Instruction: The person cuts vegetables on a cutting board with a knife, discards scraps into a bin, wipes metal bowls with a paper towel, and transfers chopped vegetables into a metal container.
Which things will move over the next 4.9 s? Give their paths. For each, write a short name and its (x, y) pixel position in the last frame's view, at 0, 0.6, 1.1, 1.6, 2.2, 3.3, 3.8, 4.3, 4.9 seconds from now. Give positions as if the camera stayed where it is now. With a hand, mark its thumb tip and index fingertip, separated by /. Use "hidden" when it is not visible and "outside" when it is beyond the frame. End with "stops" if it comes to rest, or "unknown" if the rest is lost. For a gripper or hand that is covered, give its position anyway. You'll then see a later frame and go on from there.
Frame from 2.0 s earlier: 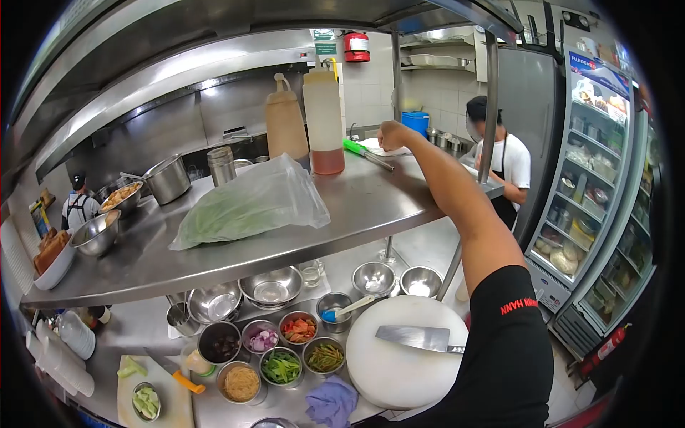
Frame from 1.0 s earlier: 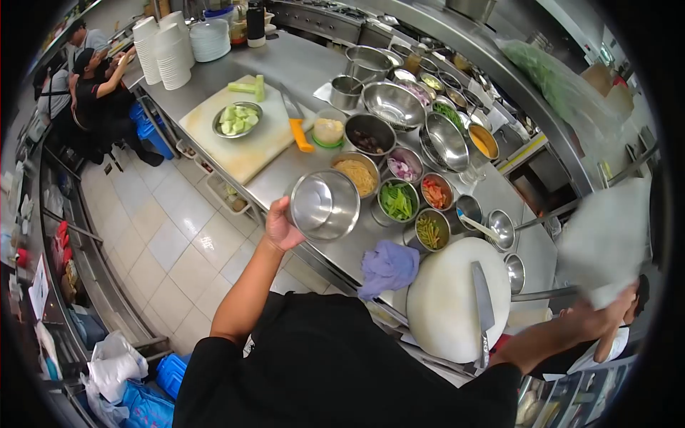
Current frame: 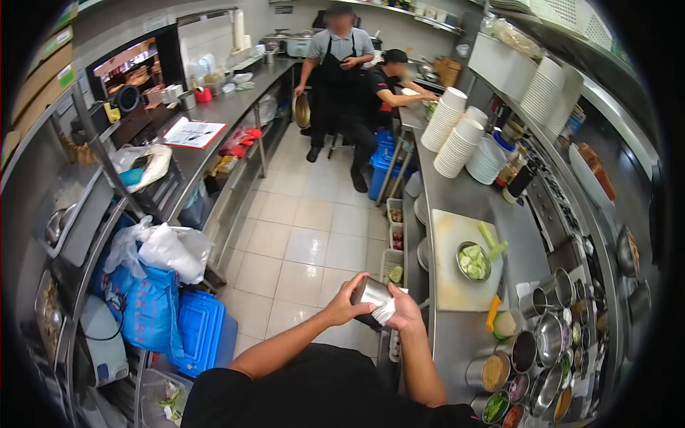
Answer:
small cylindrical steel container: (372, 296) (390, 293) (370, 296) (368, 313) (369, 313) (357, 316) (361, 285) (338, 296) (334, 327)
white paper towel: (384, 310) (405, 308) (376, 300) (395, 296) (391, 321) (381, 317) (357, 306) (353, 298) hidden
left hand: (373, 305)/(366, 273) (385, 285)/(376, 271) (364, 287)/(364, 282) (368, 336)/(358, 292) (368, 306)/(363, 301) (349, 305)/(354, 305) (340, 304)/(338, 306) (346, 303)/(362, 305) (339, 347)/(335, 312)
right hand: (390, 282)/(371, 284) (397, 300)/(386, 297) (378, 300)/(373, 299) (390, 288)/(383, 296) (378, 326)/(378, 322) (370, 325)/(368, 327) (365, 287)/(356, 297) (347, 298)/(345, 304) (343, 299)/(334, 306)

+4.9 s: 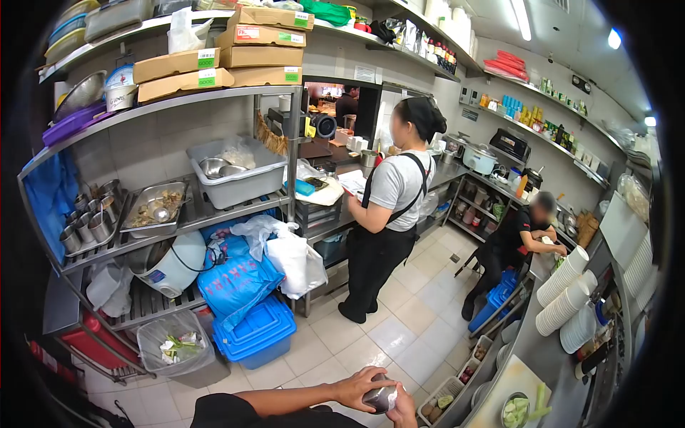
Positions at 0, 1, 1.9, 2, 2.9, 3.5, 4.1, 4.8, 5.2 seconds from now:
small cylindrical steel container: (380, 394) (366, 353) (406, 313) (408, 303) (399, 250) (395, 239) (396, 237) (400, 219) (397, 215)
white paper towel: hidden (378, 372) (419, 314) (420, 303) (408, 249) (403, 236) (403, 234) (407, 226) (404, 220)
left hand: (373, 408)/(396, 380) (362, 335)/(372, 343) (335, 186)/(344, 188) (344, 172)/(351, 173) (343, 123)/(349, 123) (341, 128)/(345, 128) (346, 133)/(346, 133) (400, 221)/(399, 206) (399, 214)/(394, 202)
right hand: (401, 381)/(391, 382) (365, 374)/(369, 369) (418, 308)/(410, 315) (419, 297)/(411, 304) (403, 245)/(402, 257) (399, 232)/(399, 244) (400, 231)/(401, 241) (408, 215)/(402, 224) (403, 212)/(396, 212)

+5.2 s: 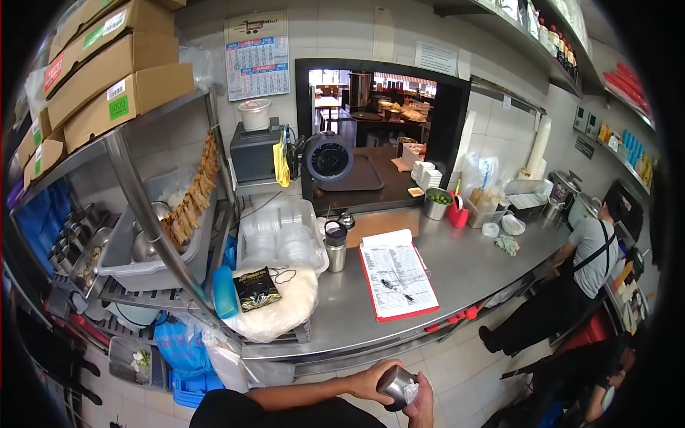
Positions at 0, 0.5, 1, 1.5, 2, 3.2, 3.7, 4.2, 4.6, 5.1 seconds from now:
small cylindrical steel container: (397, 387) (394, 376) (390, 387) (386, 373) (387, 370) (383, 379) (363, 368) (373, 385) (370, 388) (361, 381)
white paper towel: (411, 392) (411, 389) (409, 388) (403, 384) (401, 383) (404, 373) (384, 377) (381, 384) (379, 390) (376, 396)
left hand: (390, 401)/(403, 365) (390, 365)/(399, 369) (393, 373)/(395, 375) (382, 356)/(395, 369) (385, 347)/(393, 365) (378, 395)/(383, 357) (362, 361)/(361, 351) (371, 373)/(378, 376) (369, 370)/(380, 383) (360, 368)/(368, 364)
right hand: (421, 372)/(406, 371) (415, 386)/(408, 385) (416, 375)/(405, 371) (400, 395)/(399, 389) (391, 388)/(395, 381) (400, 371)/(394, 369) (386, 381)/(386, 378) (382, 389)/(381, 386) (370, 390)/(370, 382) (357, 383)/(356, 376)

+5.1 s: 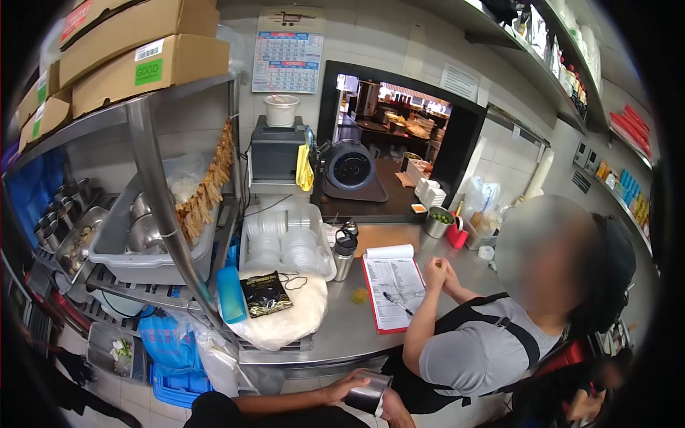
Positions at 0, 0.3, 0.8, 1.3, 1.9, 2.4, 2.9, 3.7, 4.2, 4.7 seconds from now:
small cylindrical steel container: (366, 392) (360, 382) (362, 377) (364, 376) (375, 354) (373, 357) (367, 391) (371, 377) stops
white paper towel: (380, 407) (375, 389) hidden hidden hidden hidden (386, 378) hidden hidden hidden
left hand: (368, 380)/(373, 375) (357, 368)/(361, 370) (357, 364)/(367, 370) (361, 361)/(362, 356) (357, 379)/(368, 383) (367, 379)/(385, 377) (367, 364)/(375, 353) (360, 342)/(372, 352) (376, 402)/(379, 358) (375, 394)/(364, 359)
right hand: (362, 393)/(359, 386) (368, 383)/(361, 381) (354, 398)/(361, 392) (366, 378)/(363, 373) (377, 357)/(375, 360) (376, 365)/(374, 364) (376, 374)/(379, 386) (401, 372)/(384, 370) (407, 365)/(390, 367) (390, 372)/(379, 377)

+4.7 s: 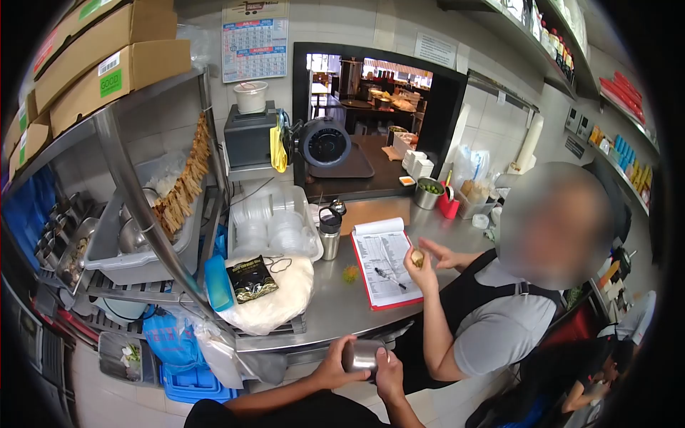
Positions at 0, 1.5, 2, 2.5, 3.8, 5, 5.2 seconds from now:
small cylindrical steel container: (364, 356) (349, 365) (334, 362) (313, 417) outside outside outside
left hand: (367, 374)/(354, 337) (348, 349)/(364, 360) (327, 344)/(342, 356) (299, 405)/(317, 407) outside outside outside
right hand: (382, 350)/(372, 355) (366, 375)/(368, 368) (331, 368)/(327, 359) (322, 417)/(315, 412) outside outside outside

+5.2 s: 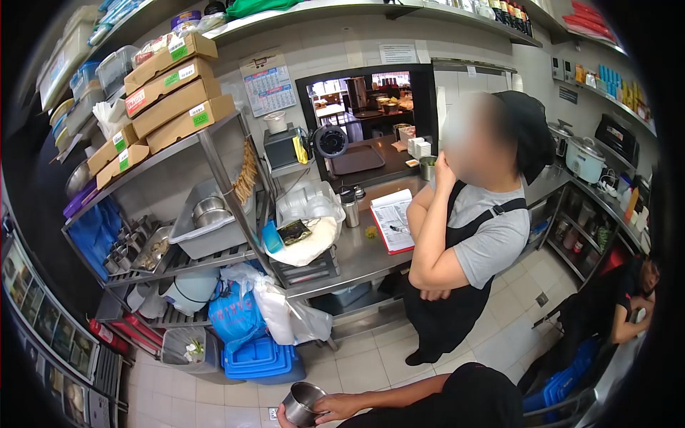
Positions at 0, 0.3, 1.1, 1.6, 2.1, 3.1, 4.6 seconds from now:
small cylindrical steel container: (304, 403) (302, 402) (293, 390) (293, 397) (283, 395) (305, 401) (309, 405)
left hand: (281, 405)/(299, 397) (288, 405)/(289, 399) (293, 396)/(269, 387) (268, 398)/(291, 390) (301, 396)/(315, 390) (319, 405)/(297, 397) (278, 407)/(294, 395)
right hand: (321, 423)/(318, 415) (302, 393)/(295, 397) (302, 384)/(301, 390) (306, 405)/(305, 401) (287, 395)/(283, 392) (303, 389)/(309, 392) (325, 396)/(321, 394)

